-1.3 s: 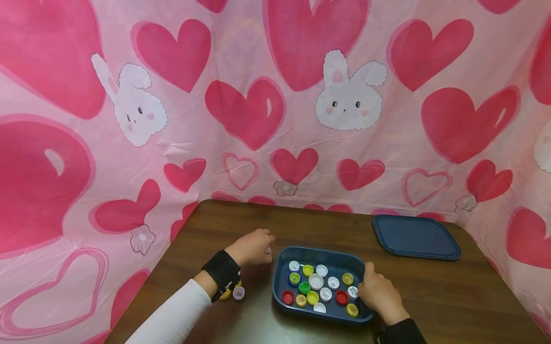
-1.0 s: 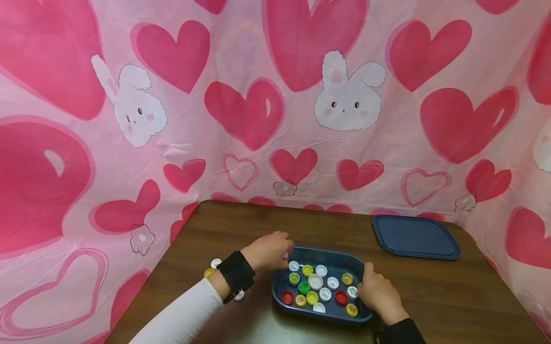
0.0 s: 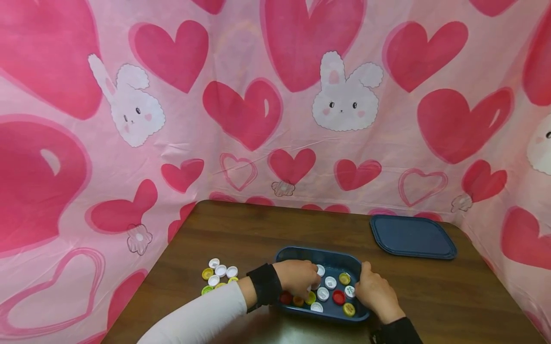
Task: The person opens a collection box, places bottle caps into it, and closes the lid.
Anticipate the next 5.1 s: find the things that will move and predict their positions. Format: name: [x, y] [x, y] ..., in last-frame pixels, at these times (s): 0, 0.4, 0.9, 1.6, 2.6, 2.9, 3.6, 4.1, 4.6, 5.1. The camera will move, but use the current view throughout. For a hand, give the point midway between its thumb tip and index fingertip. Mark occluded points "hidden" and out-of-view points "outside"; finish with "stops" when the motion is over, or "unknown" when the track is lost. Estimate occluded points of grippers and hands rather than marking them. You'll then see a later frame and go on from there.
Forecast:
white bottle cap: [214, 263] [214, 263] [214, 263] [214, 263] [216, 262] [215, 262] [226, 251] [270, 248] [316, 270] hidden
left hand: [309, 300] [308, 301] [297, 271] [229, 254] [214, 268] [214, 268] [225, 258] [270, 256] [310, 284] [325, 298]

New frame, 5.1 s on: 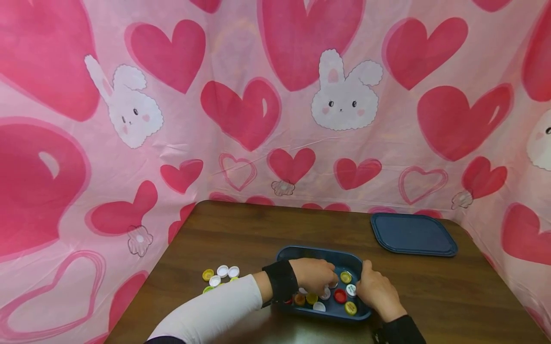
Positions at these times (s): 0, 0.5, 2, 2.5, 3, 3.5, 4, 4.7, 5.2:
dark yellow bottle cap: [208, 274] [208, 274] [208, 274] [208, 274] [209, 273] [211, 270] [242, 255] [291, 268] [292, 272]
left hand: [326, 297] [327, 300] [221, 266] [211, 278] [208, 281] [210, 278] [241, 262] [292, 278] [293, 283]

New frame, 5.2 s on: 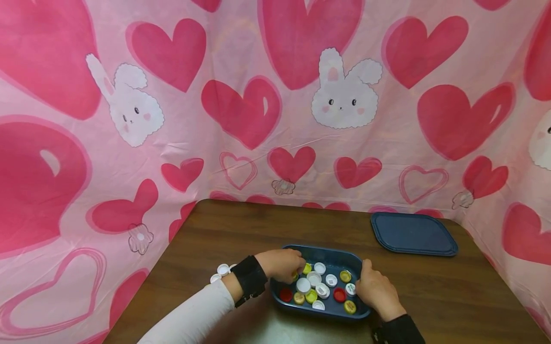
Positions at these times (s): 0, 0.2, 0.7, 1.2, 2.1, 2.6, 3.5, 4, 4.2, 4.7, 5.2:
white bottle cap: [223, 269] [223, 269] [223, 269] [223, 268] [224, 268] [224, 268] [249, 255] [293, 262] [306, 262] [317, 273] [316, 275]
left hand: [293, 282] [294, 282] [291, 273] [262, 259] [224, 274] [224, 275] [249, 260] [290, 270] [301, 275] [315, 283] [317, 285]

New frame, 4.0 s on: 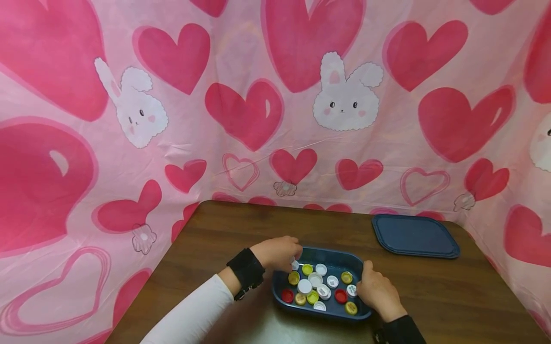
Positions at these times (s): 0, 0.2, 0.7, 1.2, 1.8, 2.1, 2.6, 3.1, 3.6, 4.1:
white bottle cap: [294, 263] [307, 263] [319, 274] [317, 275] stops
left hand: [292, 270] [302, 276] [317, 283] [318, 286] [318, 285] [310, 274] [271, 253] [244, 259] [239, 273] [238, 275]

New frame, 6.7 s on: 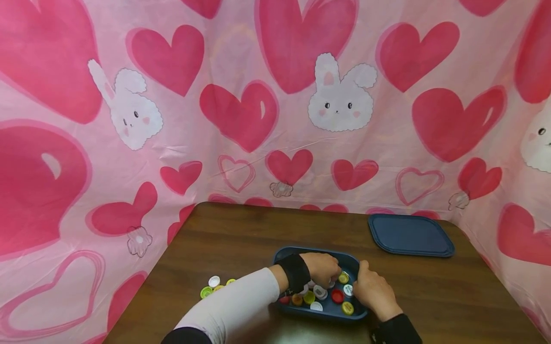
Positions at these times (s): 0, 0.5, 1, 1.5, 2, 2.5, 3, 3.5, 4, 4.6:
left hand: [328, 288] [320, 278] [287, 260] [254, 260] [221, 278] [215, 285] stops

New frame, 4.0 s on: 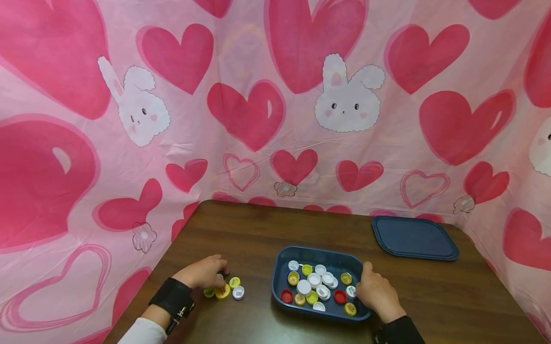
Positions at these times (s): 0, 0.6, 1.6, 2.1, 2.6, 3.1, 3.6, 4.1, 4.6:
white bottle cap: [220, 277] [220, 277] [229, 266] [285, 257] hidden hidden hidden [293, 263] [293, 263]
left hand: [220, 285] [220, 285] [229, 272] [284, 266] [298, 275] [297, 275] [296, 275] [272, 254] [240, 269]

